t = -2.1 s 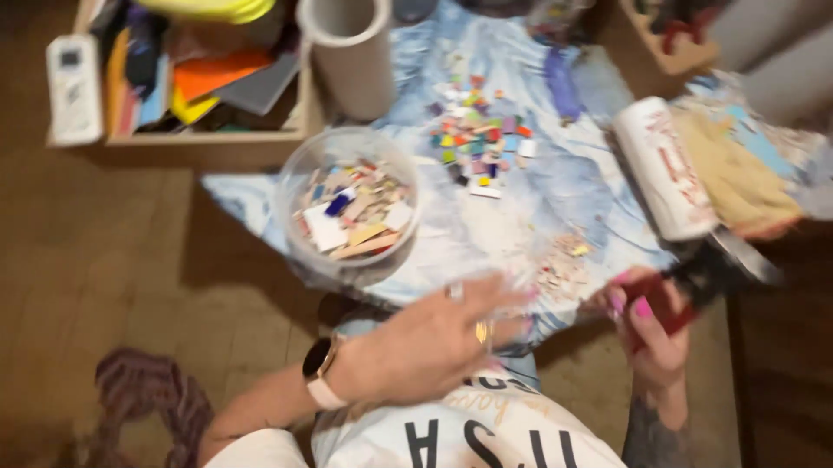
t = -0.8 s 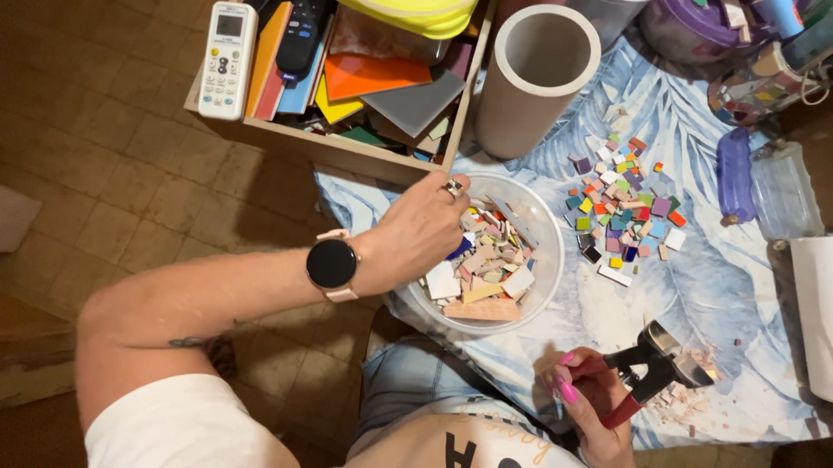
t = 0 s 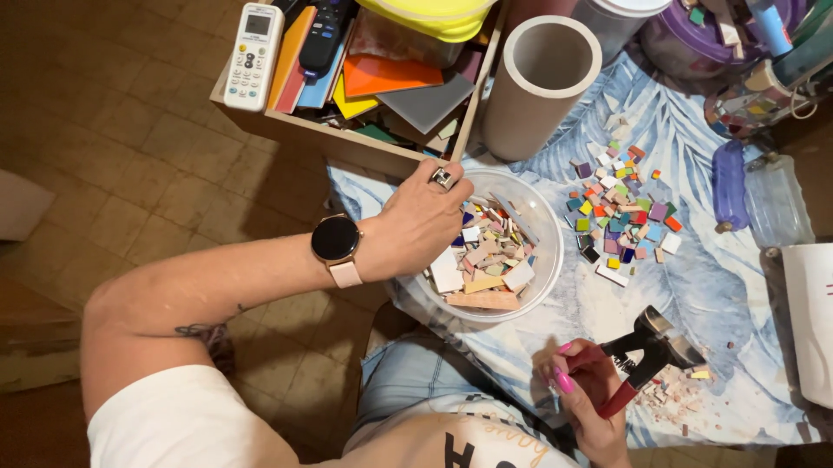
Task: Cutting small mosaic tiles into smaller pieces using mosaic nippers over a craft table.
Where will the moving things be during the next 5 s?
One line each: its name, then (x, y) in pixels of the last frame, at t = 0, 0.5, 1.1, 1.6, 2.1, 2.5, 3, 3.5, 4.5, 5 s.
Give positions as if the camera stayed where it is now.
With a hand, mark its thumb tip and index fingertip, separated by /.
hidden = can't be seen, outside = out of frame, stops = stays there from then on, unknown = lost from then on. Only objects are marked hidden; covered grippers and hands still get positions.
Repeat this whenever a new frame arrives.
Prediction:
left hand: (430, 231)/(432, 226) (436, 222)/(444, 205) (440, 223)/(429, 221) (450, 252)/(461, 208) (448, 246)/(444, 228) (445, 227)/(427, 221) (480, 214)/(487, 212) (477, 232)/(514, 229) (458, 222)/(487, 224) (416, 220)/(496, 202)

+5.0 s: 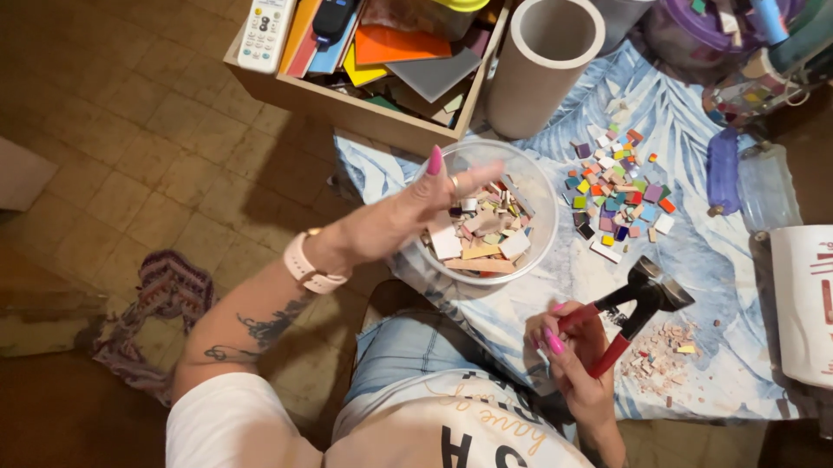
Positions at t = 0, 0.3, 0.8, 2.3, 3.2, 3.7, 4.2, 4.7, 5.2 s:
left hand: (432, 162)/(504, 164) (444, 173)/(428, 179) (409, 199)/(413, 211) (432, 158)/(448, 144) (454, 208)/(437, 208) (404, 253)/(441, 234) (427, 198)/(432, 184) (457, 140)/(448, 165) (459, 158)/(453, 127)
right hand: (552, 340)/(553, 316) (551, 336)/(551, 308) (549, 328)/(551, 302) (557, 325)/(555, 302) (558, 327)/(557, 300) (559, 329)/(557, 300) (557, 327)/(555, 298) (557, 325)/(554, 296) (563, 335)/(556, 304)

